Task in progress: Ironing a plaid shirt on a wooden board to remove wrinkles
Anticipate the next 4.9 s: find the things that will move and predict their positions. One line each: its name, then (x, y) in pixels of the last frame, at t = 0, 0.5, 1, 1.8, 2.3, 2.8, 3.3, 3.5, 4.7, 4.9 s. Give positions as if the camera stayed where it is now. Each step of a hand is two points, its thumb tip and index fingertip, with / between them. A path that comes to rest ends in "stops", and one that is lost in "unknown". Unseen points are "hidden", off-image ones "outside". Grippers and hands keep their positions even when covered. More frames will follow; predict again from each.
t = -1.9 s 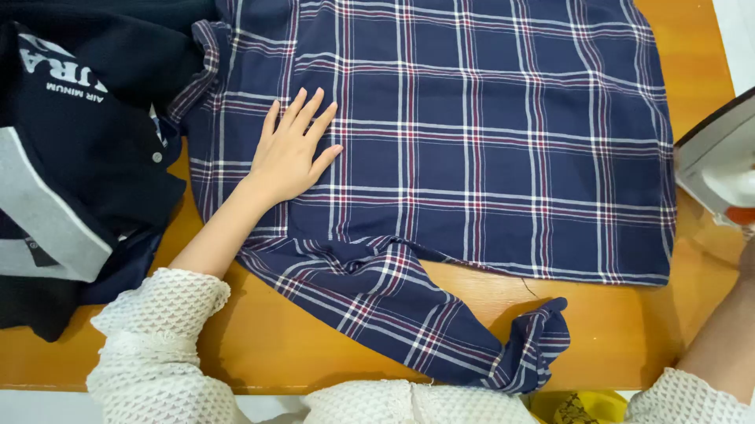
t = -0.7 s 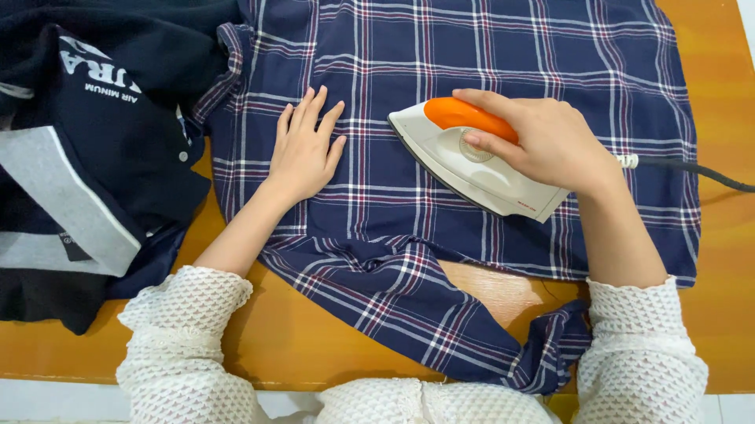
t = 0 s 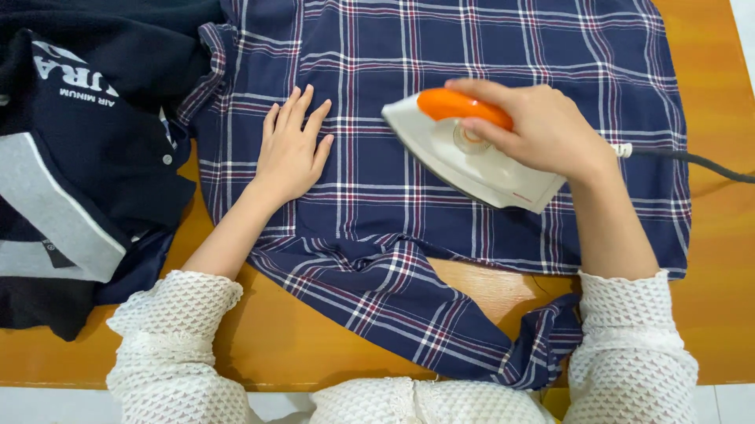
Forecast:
white iron with orange handle: (475, 148) (510, 165) (541, 205) (593, 165) (603, 187) (613, 194) (662, 160) (653, 196) (682, 186) (670, 201)
right hand: (464, 123)/(454, 77) (504, 159)/(487, 115) (538, 213)/(507, 167) (590, 156)/(586, 111) (612, 184)/(591, 137) (628, 178)/(614, 134) (677, 125)/(697, 87) (670, 176)/(665, 132) (703, 170)/(707, 126) (685, 205)/(668, 161)

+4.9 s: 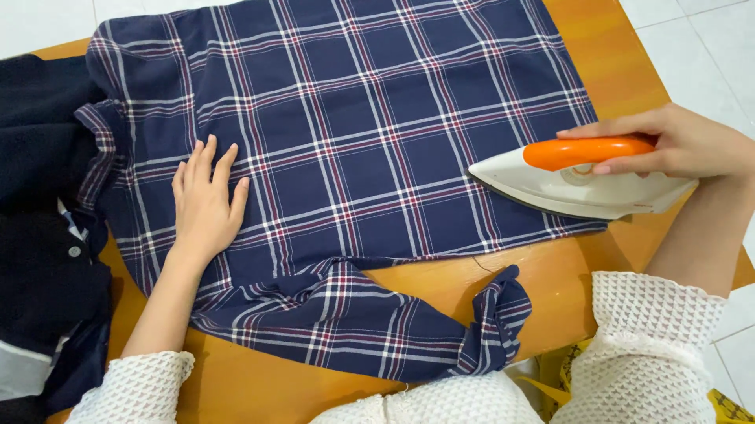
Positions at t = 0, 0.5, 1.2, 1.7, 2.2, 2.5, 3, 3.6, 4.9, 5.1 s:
white iron with orange handle: (578, 177) (559, 192) (536, 198) (496, 219) (435, 235) (377, 208) (332, 219) (282, 213) (295, 188) (298, 225)
left hand: (244, 182)/(232, 148) (243, 181)/(231, 147) (245, 183)/(231, 146) (243, 184)/(229, 149) (240, 186)/(227, 152) (238, 187)/(225, 153) (181, 175)/(169, 140) (170, 173)/(166, 141) (158, 174)/(154, 140) (156, 175)/(152, 142)
right hand: (590, 178)/(567, 139) (591, 195)/(556, 165) (553, 208)/(526, 176) (515, 231)/(488, 198) (453, 239)/(420, 212) (378, 208)/(345, 170) (323, 222)/(291, 185) (266, 213)/(233, 172) (273, 171)/(250, 127) (286, 220)/(248, 187)

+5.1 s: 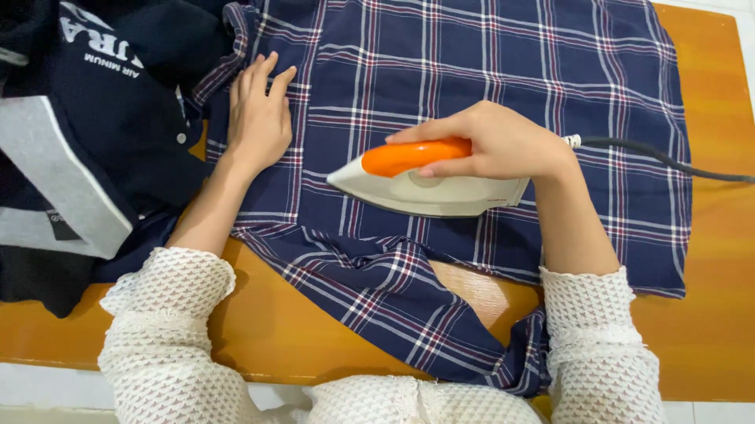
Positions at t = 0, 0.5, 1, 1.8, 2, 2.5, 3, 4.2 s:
white iron with orange handle: (427, 179) (449, 152) (478, 144) (535, 179) (561, 169) (600, 195) (640, 194) (687, 189)
left hand: (283, 101)/(290, 69) (283, 99)/(290, 70) (307, 105)/(291, 69) stops
right hand: (419, 170)/(394, 129) (439, 133)/(426, 88) (470, 121)/(465, 73) (534, 165)/(521, 121) (553, 156)/(548, 111) (608, 190)/(593, 147) (661, 177)/(657, 136) (714, 157)/(737, 133)

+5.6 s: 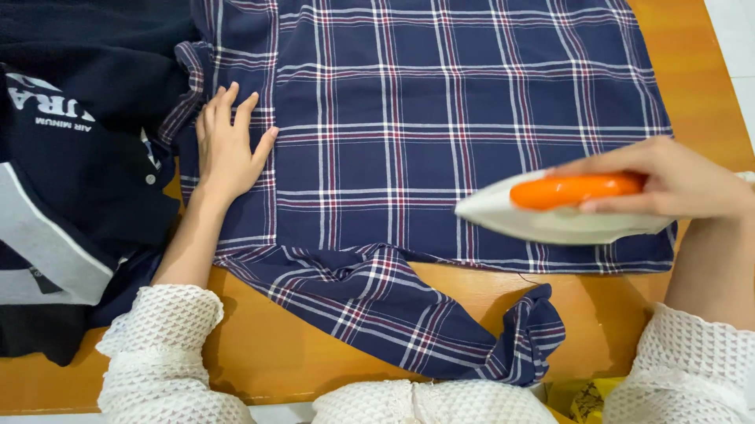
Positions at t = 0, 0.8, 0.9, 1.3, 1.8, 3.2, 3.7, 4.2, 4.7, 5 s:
white iron with orange handle: (564, 207) (433, 149) (431, 147) (416, 181) (421, 186) (743, 118) outside (745, 99) (702, 124) (702, 124)
left hand: (274, 131)/(251, 95) (270, 131)/(253, 96) (269, 130)/(253, 96) (266, 131)/(254, 99) (265, 130)/(253, 98) (265, 123)/(253, 90) (266, 122)/(253, 89) (268, 123)/(256, 89) (266, 128)/(256, 97) (272, 143)/(275, 121)
right hand: (579, 201)/(558, 162) (425, 141)/(415, 100) (419, 132)/(413, 91) (415, 186)/(391, 154) (423, 177)/(398, 140) (749, 131)/(746, 127) outside outside (725, 147)/(741, 133) (540, 164)/(561, 126)

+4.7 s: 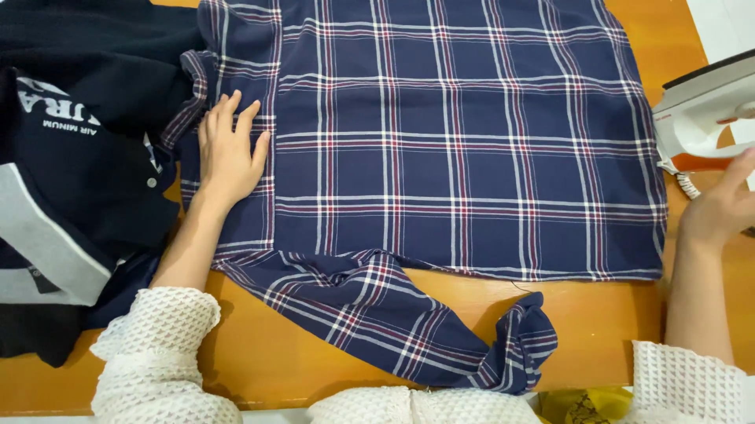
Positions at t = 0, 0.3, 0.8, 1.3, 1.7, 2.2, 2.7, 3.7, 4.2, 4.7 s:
white iron with orange handle: (708, 115) (708, 115) (708, 115) (708, 115) (708, 115) (708, 115) (708, 115) (708, 115) (677, 122) hidden
navy plaid shirt: (422, 153) (422, 153) (411, 174) (411, 233) (409, 237) (415, 229) (415, 233) (411, 227) stops
left hand: (265, 134)/(256, 103) (271, 149)/(274, 127) (305, 194)/(278, 142) (302, 268)/(271, 208) (280, 223)/(256, 193) (268, 127)/(237, 95) (270, 127)/(242, 93) (269, 127)/(241, 93) (274, 133)/(257, 103) (279, 138)/(256, 99)
right hand: (713, 159)/(728, 146) (534, 174)/(554, 137) (516, 200)/(530, 154) (522, 273)/(539, 219) (541, 263)/(538, 204) (528, 156)/(542, 118) (543, 149)/(554, 106) (679, 144)/(732, 122) (728, 145)/(714, 141) unknown

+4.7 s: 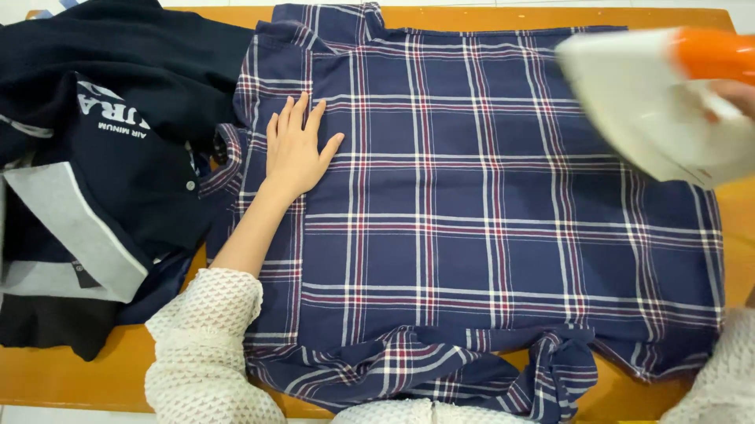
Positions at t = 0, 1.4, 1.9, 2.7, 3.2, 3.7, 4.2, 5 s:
white iron with orange handle: hidden (508, 121) (509, 85) (580, 109) (603, 86) (615, 76) (608, 108) (539, 128)

